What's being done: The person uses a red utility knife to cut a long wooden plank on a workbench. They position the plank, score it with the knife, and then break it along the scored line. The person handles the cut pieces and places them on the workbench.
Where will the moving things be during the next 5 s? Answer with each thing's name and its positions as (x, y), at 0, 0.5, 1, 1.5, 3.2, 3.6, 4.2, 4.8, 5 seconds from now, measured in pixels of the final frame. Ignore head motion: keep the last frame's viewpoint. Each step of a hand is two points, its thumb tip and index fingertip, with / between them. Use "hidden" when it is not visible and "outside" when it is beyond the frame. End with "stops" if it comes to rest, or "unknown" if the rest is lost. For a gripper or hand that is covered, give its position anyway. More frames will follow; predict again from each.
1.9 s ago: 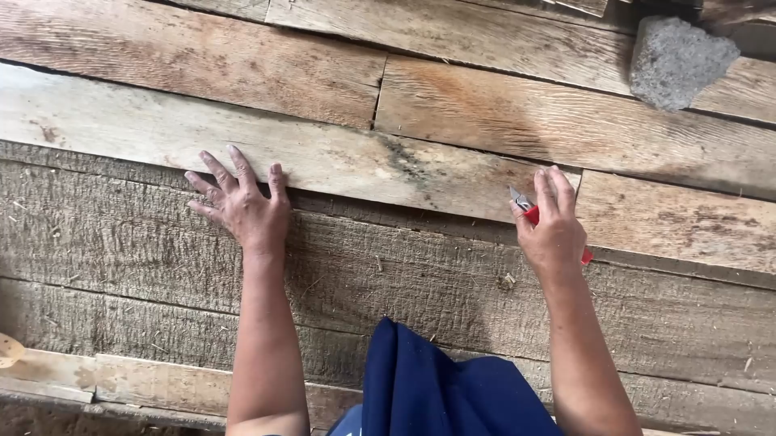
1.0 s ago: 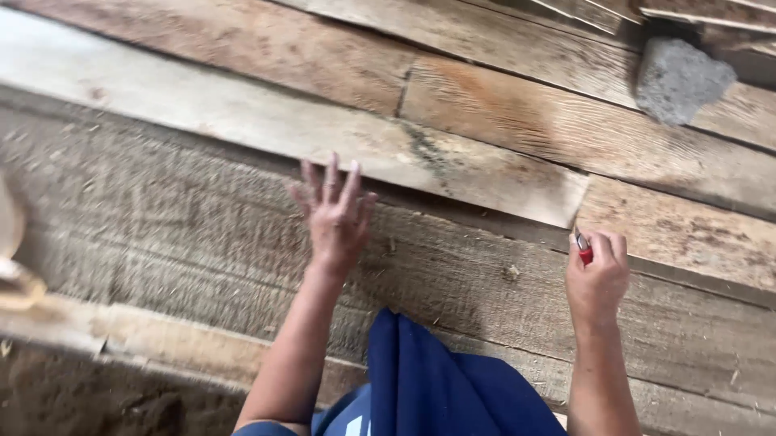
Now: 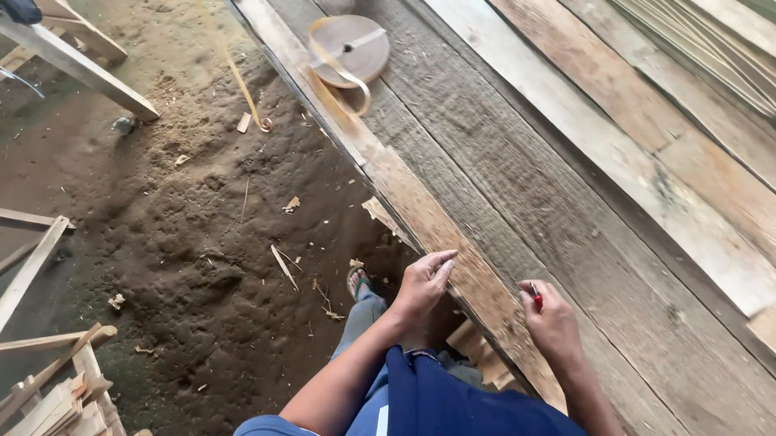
red utility knife: (537, 300) (400, 125) (392, 89) (383, 79) (504, 27) (484, 7) outside outside outside
roll of brown paper tape: (348, 50) (348, 50) (351, 53) (354, 38) outside stops
plastic cup with yellow sponge: hidden outside outside outside outside outside (363, 17) stops
left hand: (453, 264)/(457, 253) (333, 112)/(336, 101) (325, 36)/(316, 21) (338, 20)/(337, 15) (417, 12)/(427, 19) outside outside outside outside
right hand: (524, 295)/(521, 286) (384, 98)/(394, 100) (379, 75)/(389, 80) (384, 56)/(392, 61) (519, 6)/(511, 13) outside/(482, 1) outside outside outside

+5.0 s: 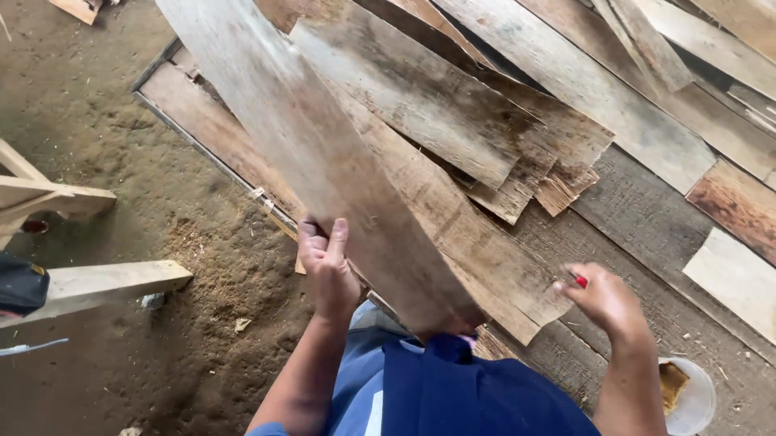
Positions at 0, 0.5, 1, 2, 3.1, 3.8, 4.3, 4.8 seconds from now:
red utility knife: (578, 280) (515, 195) (542, 112) (520, 172) (602, 185) (624, 235) (627, 245) (633, 238)
long pale wood veneer strip: (309, 145) (368, 127) (384, 108) (340, 168) (436, 77) (485, 34) (506, 48) (491, 65)
stack of weathered veneer sheets: (412, 133) (393, 133) (390, 130) (353, 179) (360, 181) stops
left hand: (339, 224)/(330, 219) (405, 215)/(371, 198) (356, 184)/(348, 189) (343, 240)/(343, 236) (410, 96)/(400, 101) (439, 59)/(425, 58) (467, 74)/(443, 72) (458, 93)/(430, 87)
right hand: (558, 286)/(558, 271) (488, 212)/(493, 187) (484, 96)/(514, 81) (488, 175)/(494, 176) (584, 186)/(582, 164) (586, 202)/(623, 178) (613, 226)/(633, 194) (616, 216)/(643, 184)

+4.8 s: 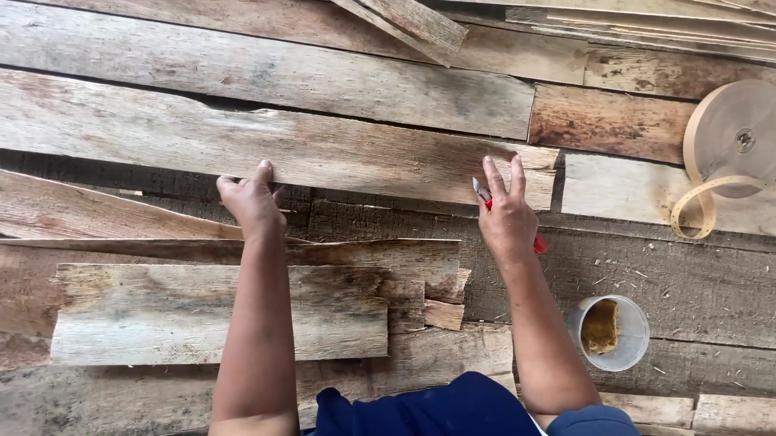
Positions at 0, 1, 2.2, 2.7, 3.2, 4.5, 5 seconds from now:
red utility knife: (507, 217) (518, 165) (515, 201) (516, 201) (518, 200) (487, 174) (512, 194)
long pale wood veneer strip: (261, 142) (271, 142) (254, 146) (260, 149) (263, 140) (269, 147) (253, 182)
left hand: (265, 162)/(235, 169) (275, 161)/(248, 168) (283, 159)/(273, 175) (286, 161)/(272, 182) (363, 171)/(344, 136) (374, 180)/(347, 138) (245, 195)/(220, 187)
right hand: (483, 199)/(487, 160) (493, 169)/(514, 149) (476, 174)/(500, 149) (477, 176)/(502, 148) (477, 174)/(498, 151) (464, 175)/(487, 136) (484, 188)/(491, 190)

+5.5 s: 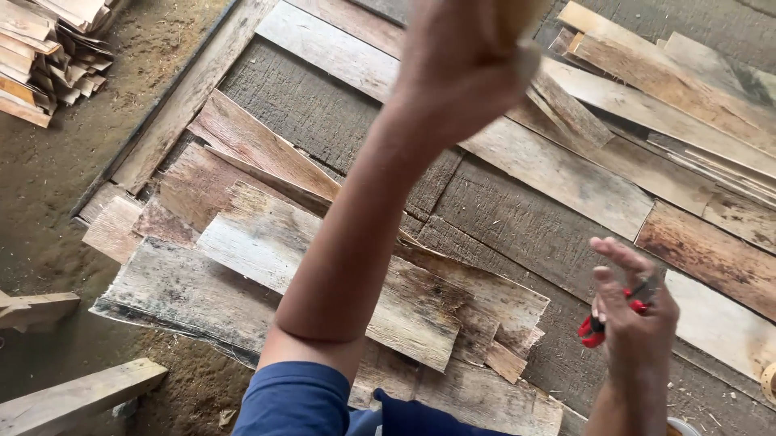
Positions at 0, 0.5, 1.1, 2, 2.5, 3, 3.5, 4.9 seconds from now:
red utility knife: (612, 315) (656, 323) (575, 297) (575, 307) (572, 310) (599, 283) (607, 290) (606, 293)
long pale wood veneer strip: (515, 24) (604, 208) (525, 178) (430, 142) (428, 152) (423, 154) (419, 161) (421, 153)
left hand: (503, 61)/outside (474, 205)/(544, 158) (424, 167)/(401, 161) (341, 125)/(300, 125) (351, 128)/(302, 132) (353, 132)/(317, 131) (352, 141)/(322, 135) (393, 147)/(382, 132)
right hand: (604, 277)/(606, 253) (717, 289)/(709, 306) (617, 257)/(607, 253) (608, 271)/(609, 274) (591, 273)/(589, 274) (584, 258)/(605, 241) stops

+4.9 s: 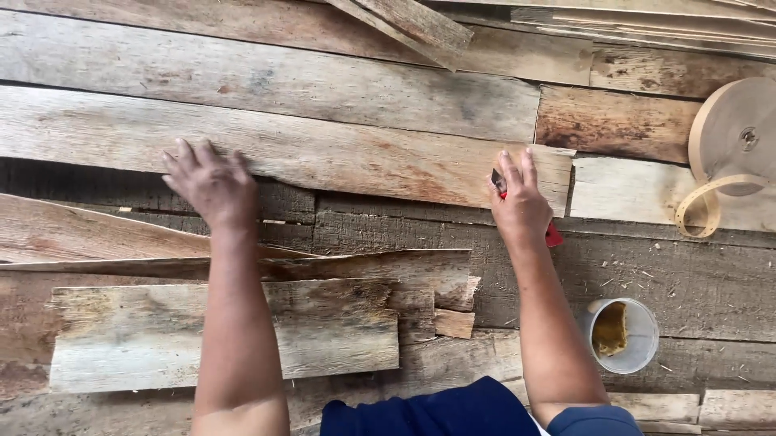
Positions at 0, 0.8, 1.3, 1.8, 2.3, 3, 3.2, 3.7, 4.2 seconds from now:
red utility knife: (524, 208) (529, 201) (529, 204) (546, 196) (543, 217) (567, 232) (542, 240) (548, 243) (548, 243)
long pale wood veneer strip: (267, 148) (275, 152) (273, 151) (286, 152) (286, 152) (285, 152) (302, 155) (328, 155) (396, 149)
left hand: (231, 153)/(208, 141) (268, 160)/(223, 136) (271, 158)/(233, 136) (305, 169)/(244, 135) (309, 171)/(248, 135) (307, 170)/(247, 136) (312, 169)/(248, 133) (317, 166)/(266, 141) (501, 164)/(465, 142)
right hand: (488, 182)/(501, 156) (497, 177)/(505, 161) (496, 177)/(507, 163) (508, 165)/(529, 162) (510, 183)/(524, 174) (545, 206)/(566, 186) (506, 218)/(536, 191) (625, 208)/(637, 192) (684, 151)/(731, 134)

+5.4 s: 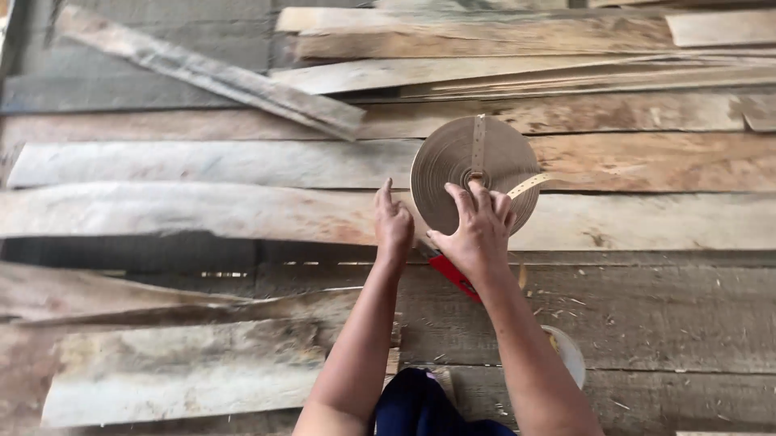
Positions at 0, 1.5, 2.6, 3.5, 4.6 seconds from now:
red utility knife: (451, 274) (451, 274) (451, 274) (351, 274) (166, 249)
roll of brown paper tape: (475, 178) (257, 181) (232, 190) stops
long pale wood veneer strip: (230, 212) (166, 216) (204, 218) (158, 225) (122, 218)
left hand: (403, 208)/(391, 178) (198, 231)/(181, 204) (203, 237)/(176, 208) (188, 260)/(178, 235) (55, 241)/(59, 217)
right hand: (436, 235)/(450, 189) (250, 247)/(224, 204) (417, 232)/(423, 218) (340, 276)/(354, 277) (172, 260)/(164, 230)

